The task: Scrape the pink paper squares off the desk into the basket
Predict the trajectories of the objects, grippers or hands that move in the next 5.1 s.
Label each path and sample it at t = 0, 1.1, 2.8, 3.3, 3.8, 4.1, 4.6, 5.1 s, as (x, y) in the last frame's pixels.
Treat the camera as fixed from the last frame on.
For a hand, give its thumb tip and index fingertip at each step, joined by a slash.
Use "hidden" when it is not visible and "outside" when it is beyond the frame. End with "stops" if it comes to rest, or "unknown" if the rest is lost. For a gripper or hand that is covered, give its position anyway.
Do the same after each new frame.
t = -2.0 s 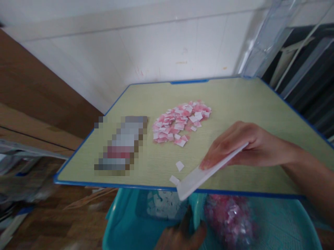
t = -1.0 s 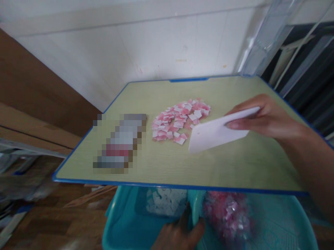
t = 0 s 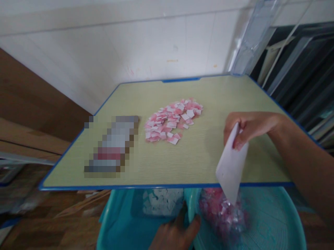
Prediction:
white plastic scraper: (232, 164) (204, 126) (209, 135) (192, 143) (182, 157) (189, 145) (203, 150) (228, 147)
white paper square: (174, 140) (174, 140) (173, 155) (157, 175) (148, 187) hidden hidden hidden
right hand: (237, 152)/(230, 153) (212, 129)/(205, 125) (214, 139)/(204, 137) (202, 146)/(196, 143) (193, 161)/(187, 155) (198, 145)/(193, 142) (211, 147)/(203, 147) (233, 143)/(226, 144)

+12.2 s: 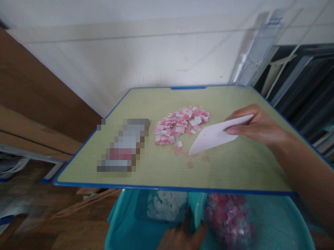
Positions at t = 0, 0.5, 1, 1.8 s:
white plastic scraper: (218, 135) (238, 142) (222, 143) (224, 140)
pink paper square: (190, 165) (190, 165) (199, 167) (219, 177)
right hand: (226, 135)/(223, 130) (242, 139)/(236, 138) (230, 141)/(223, 138) (228, 137)/(231, 137)

